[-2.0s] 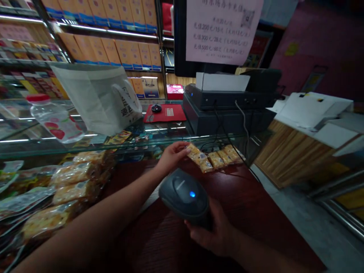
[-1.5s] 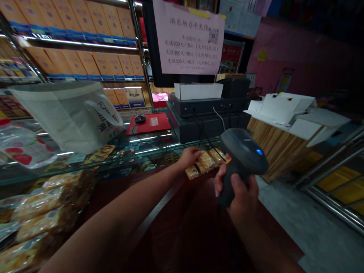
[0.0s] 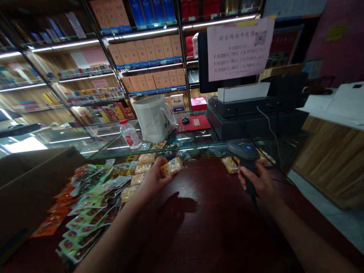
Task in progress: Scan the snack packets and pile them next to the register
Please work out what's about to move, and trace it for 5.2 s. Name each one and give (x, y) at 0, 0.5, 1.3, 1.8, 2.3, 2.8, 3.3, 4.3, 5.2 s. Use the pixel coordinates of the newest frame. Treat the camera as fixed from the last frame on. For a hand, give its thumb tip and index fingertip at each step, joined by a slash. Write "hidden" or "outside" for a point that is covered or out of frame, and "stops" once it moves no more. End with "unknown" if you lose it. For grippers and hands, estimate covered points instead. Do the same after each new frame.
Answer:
handheld barcode scanner: (244, 152) (222, 166) (215, 176) (242, 153) (260, 144) (258, 147) (245, 154) (225, 166) (216, 179)
yellow snack packet: (172, 167) (184, 170) (185, 170) (201, 165) (232, 156) (233, 161) stops
yellow snack packet: hidden hidden hidden hidden hidden hidden (147, 161) (176, 178) (176, 173)
left hand: (171, 175)/(168, 166) (182, 173)/(176, 164) (182, 173)/(179, 167) (199, 166)/(196, 161) (232, 150)/(229, 153) (222, 156)/(222, 153) (150, 161)/(146, 155) (180, 183)/(175, 173) (176, 180)/(172, 170)
right hand: (240, 168)/(241, 169) (225, 178)/(227, 185) (222, 187)/(222, 193) (249, 160)/(244, 167) (271, 151)/(258, 156) (266, 154)/(255, 160) (252, 160)/(245, 163) (232, 175)/(231, 182) (224, 190)/(223, 195)

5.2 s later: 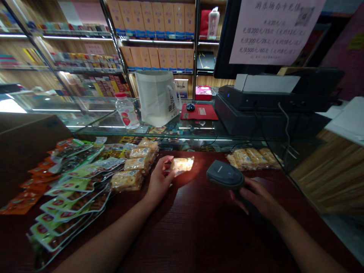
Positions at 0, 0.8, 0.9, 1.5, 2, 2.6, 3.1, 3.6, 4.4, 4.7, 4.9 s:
handheld barcode scanner: (226, 176) (262, 151) (261, 151) (262, 153) (254, 157) (248, 158) (239, 161) (231, 167) (224, 177) (225, 177) (244, 160)
yellow snack packet: (183, 164) (211, 165) (219, 165) (225, 162) stops
yellow snack packet: (127, 179) (127, 179) (127, 179) (127, 179) (128, 181) (161, 173) (189, 175) (182, 168) (181, 165) (181, 165) (186, 167)
left hand: (177, 170)/(173, 158) (207, 160)/(205, 156) (215, 158)/(216, 157) (219, 159)/(216, 151) (128, 188)/(131, 170) (163, 183)/(157, 171) (189, 183)/(187, 168) (180, 173)/(174, 162) (177, 169)/(173, 158) (178, 169)/(172, 159) (183, 168)/(178, 160)
right hand: (237, 189)/(231, 194) (273, 160)/(256, 164) (273, 160)/(256, 162) (271, 162)/(255, 164) (262, 165)/(248, 167) (257, 168)/(247, 174) (249, 171)/(240, 174) (243, 179)/(235, 184) (236, 190)/(231, 196) (239, 188)/(233, 193) (256, 169)/(244, 177)

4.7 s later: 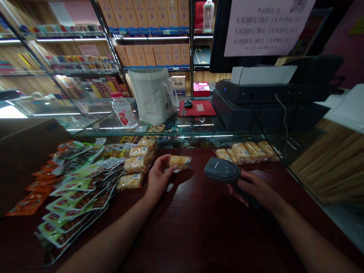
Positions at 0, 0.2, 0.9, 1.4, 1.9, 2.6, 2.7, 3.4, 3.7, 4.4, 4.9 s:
handheld barcode scanner: (222, 171) (240, 153) (253, 147) (244, 154) (235, 163) (267, 226) (264, 227) (213, 172) (208, 174) (216, 182) (230, 187)
yellow snack packet: (180, 162) (184, 163) (211, 159) stops
yellow snack packet: (135, 163) (135, 163) (135, 163) (133, 167) (147, 168) (130, 200) (140, 196) (173, 156) (175, 156) (179, 157) (190, 157)
left hand: (176, 165)/(171, 156) (181, 164)/(177, 157) (207, 154)/(206, 151) (133, 168)/(138, 162) (154, 178)/(147, 166) (128, 209)/(133, 186) (138, 201)/(143, 179) (166, 159)/(166, 153) (169, 160)/(167, 154) (172, 161)/(170, 154) (183, 158)/(181, 152)
right hand: (235, 181)/(230, 187) (252, 162)/(241, 170) (263, 155)/(249, 161) (254, 161)/(242, 166) (245, 178)/(235, 180) outside/(261, 248) outside/(259, 255) (218, 191)/(217, 199) (212, 190)/(212, 196) (223, 202)/(222, 209) (243, 209)/(238, 214)

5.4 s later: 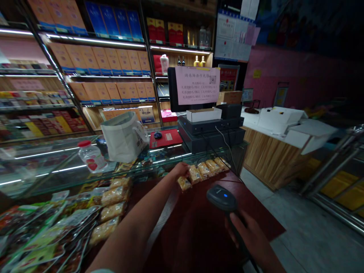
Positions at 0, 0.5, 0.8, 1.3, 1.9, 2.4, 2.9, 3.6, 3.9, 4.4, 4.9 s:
handheld barcode scanner: (222, 199) (225, 206) (219, 206) (209, 214) (197, 217) (181, 223) (181, 225) (203, 220) (210, 224) (204, 223) (205, 228)
yellow snack packet: (114, 196) (114, 196) (118, 196) (122, 190) (153, 205) (151, 207) (152, 207) (181, 178) (184, 177) (181, 179) (181, 179)
left hand: (192, 164)/(191, 168) (170, 176)/(171, 172) (117, 198)/(120, 188) (118, 202)/(116, 193) (148, 211)/(149, 197) (147, 212)/(147, 199) (149, 212)/(148, 199) (181, 172)/(182, 174) (182, 172)/(182, 172) (121, 187)/(125, 183) (118, 188)/(119, 184)
right hand: (229, 212)/(226, 225) (232, 222)/(228, 234) (226, 221)/(223, 231) (214, 231)/(215, 242) (199, 234)/(202, 241) (184, 242)/(187, 238) (184, 244)/(189, 249) (208, 237)/(209, 249) (216, 243)/(216, 254) (209, 243)/(210, 255) (211, 248)/(211, 261)

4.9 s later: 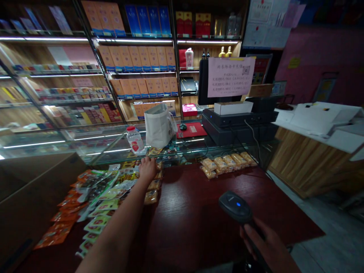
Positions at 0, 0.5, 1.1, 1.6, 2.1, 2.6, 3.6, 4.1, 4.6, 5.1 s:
handheld barcode scanner: (235, 207) (231, 201) (232, 202) (225, 204) (225, 202) (231, 201) (247, 204) (237, 201) (237, 207) (233, 206)
yellow snack packet: (157, 165) (184, 175) (192, 186) (192, 183) (193, 183) (198, 170) (227, 157) stops
yellow snack packet: (151, 197) (151, 197) (151, 197) (151, 197) (151, 197) (151, 197) (151, 197) (153, 196) (161, 193) (175, 193)
left hand: (155, 166)/(154, 163) (187, 181)/(181, 173) (189, 189)/(184, 183) (187, 190)/(183, 180) (187, 188)/(184, 180) (198, 165)/(197, 168) (220, 156)/(219, 154) (151, 200)/(154, 191) (160, 200)/(161, 189) (177, 198)/(174, 186)
right hand: (243, 223)/(241, 235) (237, 215)/(235, 224) (238, 217)/(236, 228) (232, 218)/(231, 230) (232, 216)/(231, 229) (238, 214)/(235, 226) (256, 217)/(251, 230) (244, 215)/(240, 227) (243, 222)/(239, 234) (239, 219)/(237, 230)

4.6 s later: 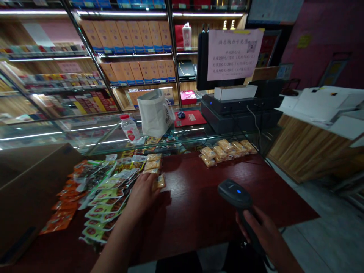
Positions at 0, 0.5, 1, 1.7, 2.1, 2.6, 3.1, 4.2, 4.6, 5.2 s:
handheld barcode scanner: (235, 194) (231, 193) (231, 191) (227, 191) (221, 195) (223, 197) (232, 193) (245, 192) (243, 192) (234, 195)
yellow snack packet: (159, 182) (172, 182) (176, 179) (182, 178) (188, 180) (193, 179) (203, 173) (216, 145) stops
yellow snack packet: (152, 172) (152, 172) (152, 172) (152, 172) (152, 172) (152, 172) (152, 172) (152, 172) (153, 171) (180, 186)
left hand: (158, 188)/(159, 178) (175, 187)/(172, 175) (178, 190)/(174, 175) (179, 185)/(176, 172) (182, 186)/(176, 178) (184, 185)/(179, 176) (194, 178)/(189, 169) (212, 142)/(210, 146) (158, 173)/(159, 169) (176, 192)/(176, 178)
right hand: (241, 209)/(237, 219) (238, 206)/(235, 216) (236, 205)/(234, 215) (233, 205)/(233, 215) (226, 212)/(226, 217) (230, 214)/(228, 218) (239, 208)/(239, 217) (256, 204)/(247, 213) (249, 207)/(243, 217) (239, 211)/(235, 217)

